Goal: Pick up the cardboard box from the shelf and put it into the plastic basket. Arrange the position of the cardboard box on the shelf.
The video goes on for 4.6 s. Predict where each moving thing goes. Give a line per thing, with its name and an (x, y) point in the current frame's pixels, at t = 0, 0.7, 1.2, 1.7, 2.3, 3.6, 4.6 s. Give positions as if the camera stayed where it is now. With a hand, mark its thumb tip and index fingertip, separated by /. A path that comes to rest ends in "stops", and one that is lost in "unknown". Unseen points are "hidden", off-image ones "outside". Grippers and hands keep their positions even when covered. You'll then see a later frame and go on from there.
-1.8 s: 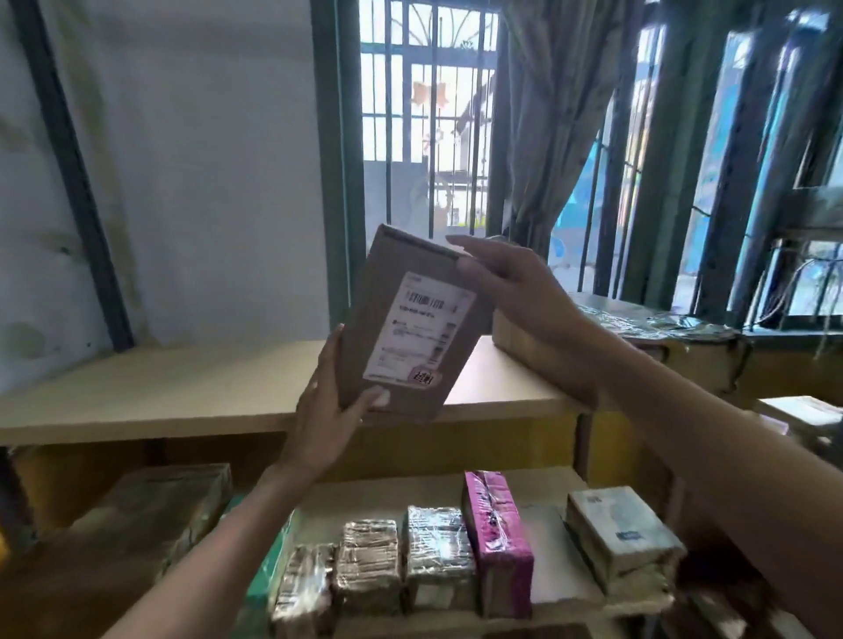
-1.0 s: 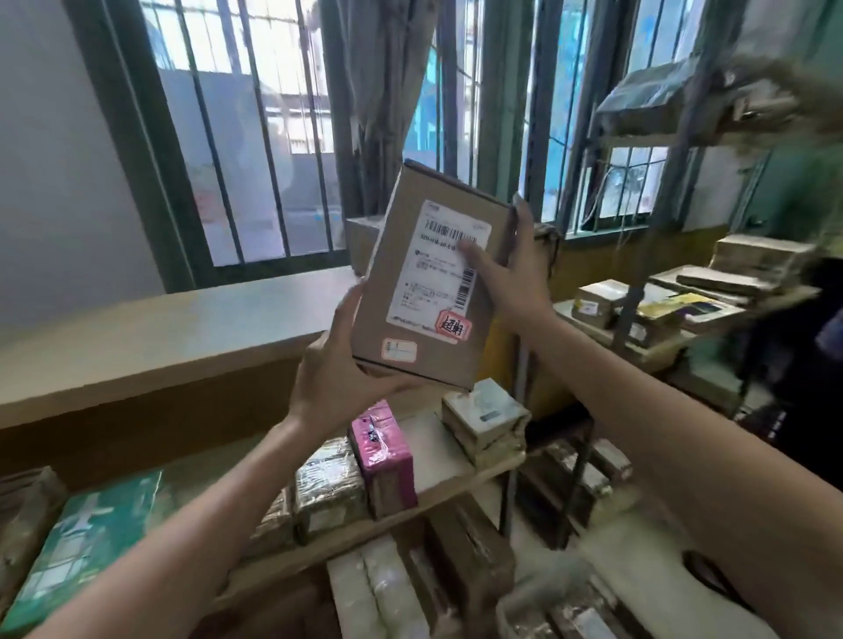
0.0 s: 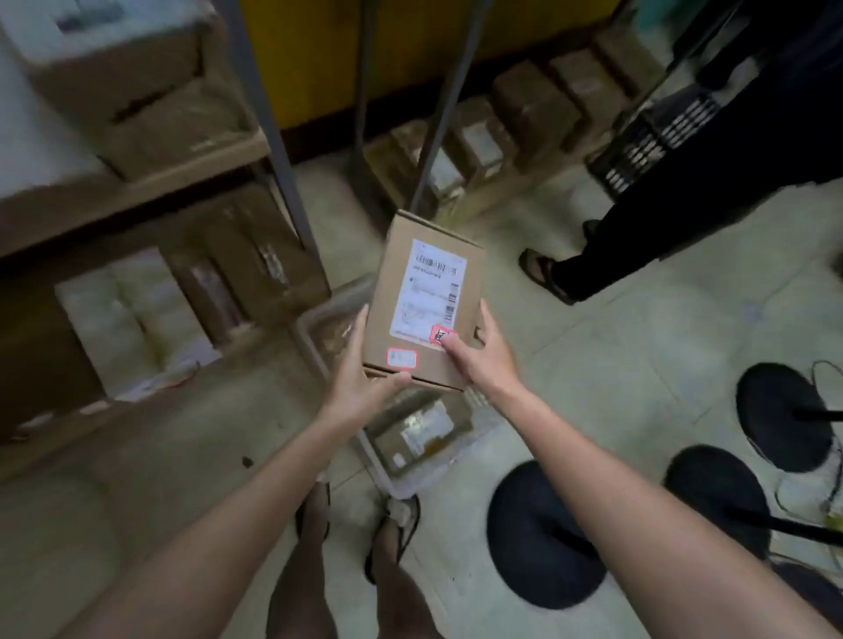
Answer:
flat cardboard box with white label and red stickers: (424, 300) (371, 376) (344, 371) (341, 381) (341, 381) hidden hidden
left hand: (413, 384)/(373, 310) (358, 439)/(341, 394) (352, 444)/(336, 406) (330, 384)/(326, 355) outside unknown
right hand: (436, 339)/(462, 300) (391, 384)/(399, 358) (361, 386)/(369, 368) (365, 352)/(365, 323) outside unknown

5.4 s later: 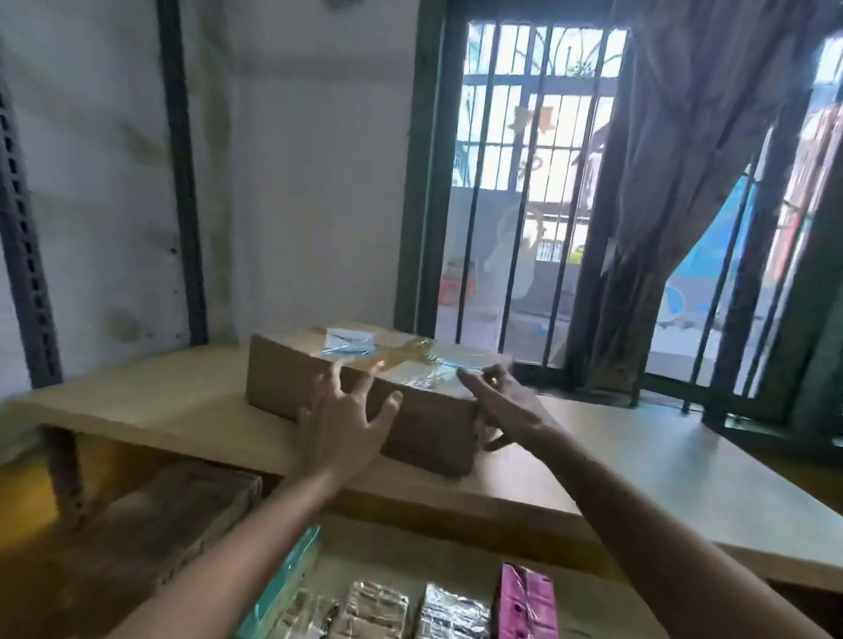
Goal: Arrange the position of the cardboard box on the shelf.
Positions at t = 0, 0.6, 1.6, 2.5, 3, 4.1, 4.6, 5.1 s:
large cardboard box with yellow tape and blue sticker: (375, 393) (276, 360) (104, 329) (97, 359) stops
cardboard box with green lettering: hidden hidden (46, 485) (125, 531) (90, 508) (46, 502) (30, 549) (38, 539)
left hand: (398, 392)/(379, 360) (214, 340)/(235, 343) (83, 369)/(76, 313) (68, 600)/(57, 540) (46, 576)/(30, 512) outside/(1, 497) outside outside
right hand: (460, 366)/(470, 370) (343, 338)/(346, 325) (148, 344)/(220, 331) (113, 589)/(161, 534) (150, 451)/(164, 451) (95, 476)/(148, 435) (76, 483)/(138, 442) (125, 451)/(164, 439)

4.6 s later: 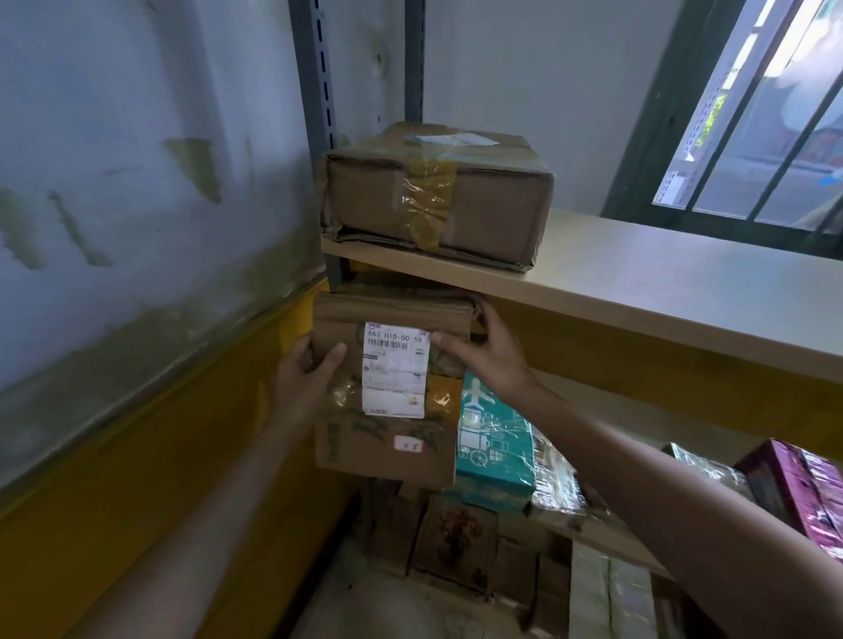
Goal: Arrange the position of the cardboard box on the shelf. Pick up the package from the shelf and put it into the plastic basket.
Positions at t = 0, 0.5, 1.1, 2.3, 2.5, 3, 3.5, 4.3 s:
teal box with airplane print: (495, 445) (495, 445) (495, 445) (499, 421) (498, 423) (506, 386) (522, 390) (568, 459)
left hand: (343, 344)/(335, 332) (335, 420)/(327, 393) (373, 398)/(333, 359) (488, 460)/(482, 406) (473, 451)/(486, 408) (494, 392)/(491, 367) (490, 349)/(493, 349) (538, 470)/(550, 474)
right hand: (431, 335)/(457, 296) (455, 305)/(467, 294) (448, 357)/(455, 337) (523, 399)/(550, 372) (519, 399)/(538, 383) (554, 373)/(550, 358) (556, 419)/(554, 331) (649, 409)/(638, 372)

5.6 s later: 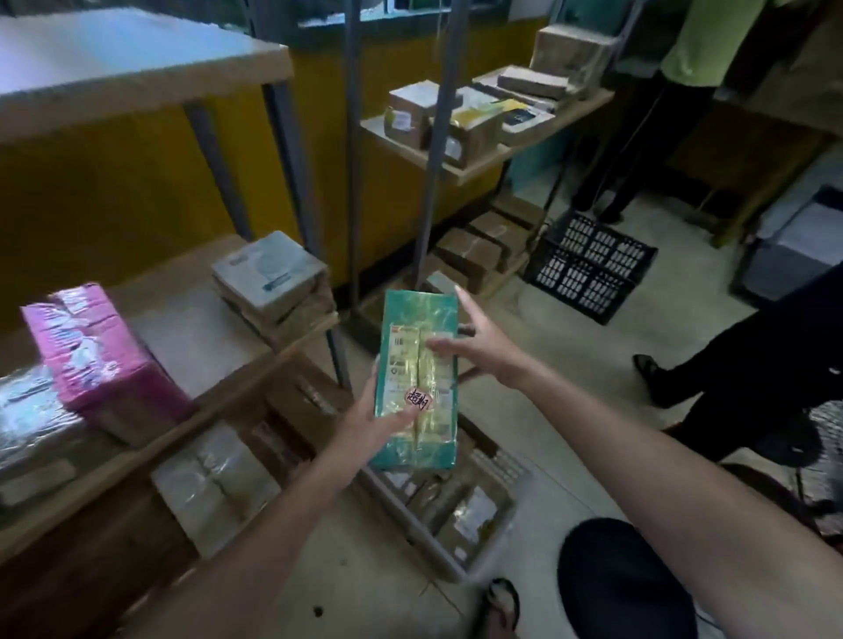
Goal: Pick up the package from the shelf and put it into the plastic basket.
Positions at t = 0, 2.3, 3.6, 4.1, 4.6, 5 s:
teal box with airplane print: (418, 379) (485, 487) (483, 497) (486, 491) (479, 483) (485, 510)
cardboard parcel with white label and yellow tape patch: (472, 518) (498, 522) hidden hidden (489, 523) (489, 523)
left hand: (417, 411)/(393, 358) (510, 523)/(497, 508) unknown
right hand: (425, 346)/(454, 290) (501, 469)/(497, 456) (500, 478)/(495, 466) (503, 474)/(497, 459) (475, 457)/(466, 438) (495, 489)/(478, 469)

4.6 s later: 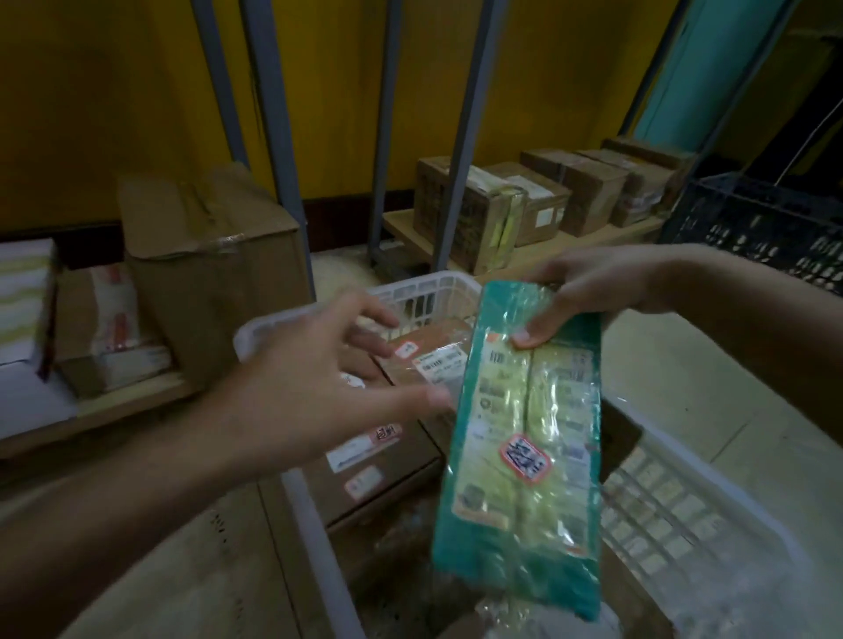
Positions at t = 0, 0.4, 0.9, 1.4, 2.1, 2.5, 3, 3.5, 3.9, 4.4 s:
teal box with airplane print: (527, 445) (549, 566) outside (522, 597) stops
left hand: (466, 396)/(434, 322) (564, 609)/(530, 458) outside/(656, 570) (426, 401)/(429, 394) unknown
right hand: (526, 342)/(500, 315) (585, 495)/(524, 434) (626, 535)/(603, 535) (470, 332)/(470, 264) unknown

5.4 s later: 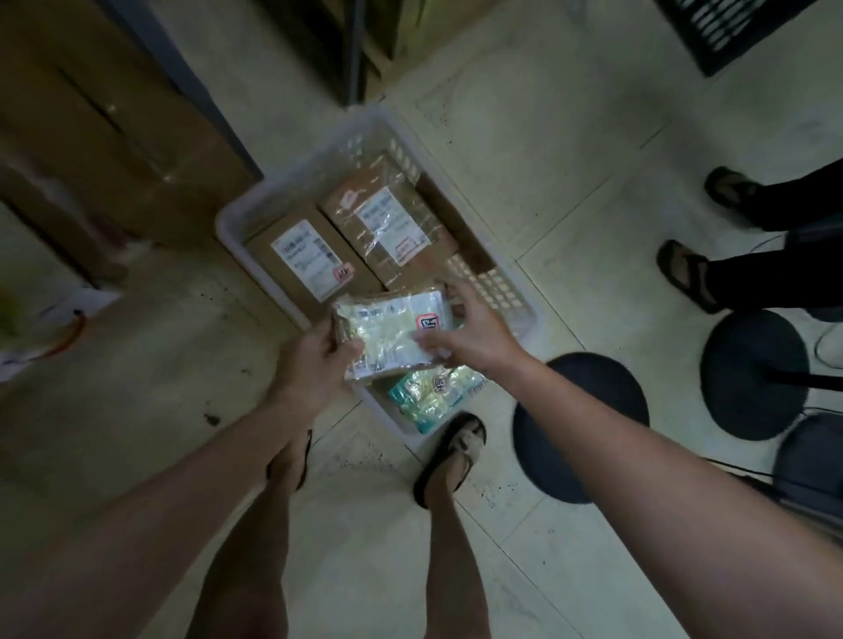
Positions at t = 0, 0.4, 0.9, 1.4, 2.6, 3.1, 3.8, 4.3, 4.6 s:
teal box with airplane print: (435, 393) (435, 393) (452, 378) (442, 375) hidden hidden hidden hidden hidden
small flat tape-wrapped package: (394, 333) (445, 301) (397, 351) (381, 354) hidden hidden hidden hidden hidden
left hand: (361, 340)/(358, 332) (428, 369)/(417, 366) (430, 390)/(416, 362) (420, 388)/(401, 359) unknown
right hand: (420, 344)/(435, 286) (463, 286)/(461, 256) (413, 340)/(401, 305) (396, 349)/(393, 314) unknown

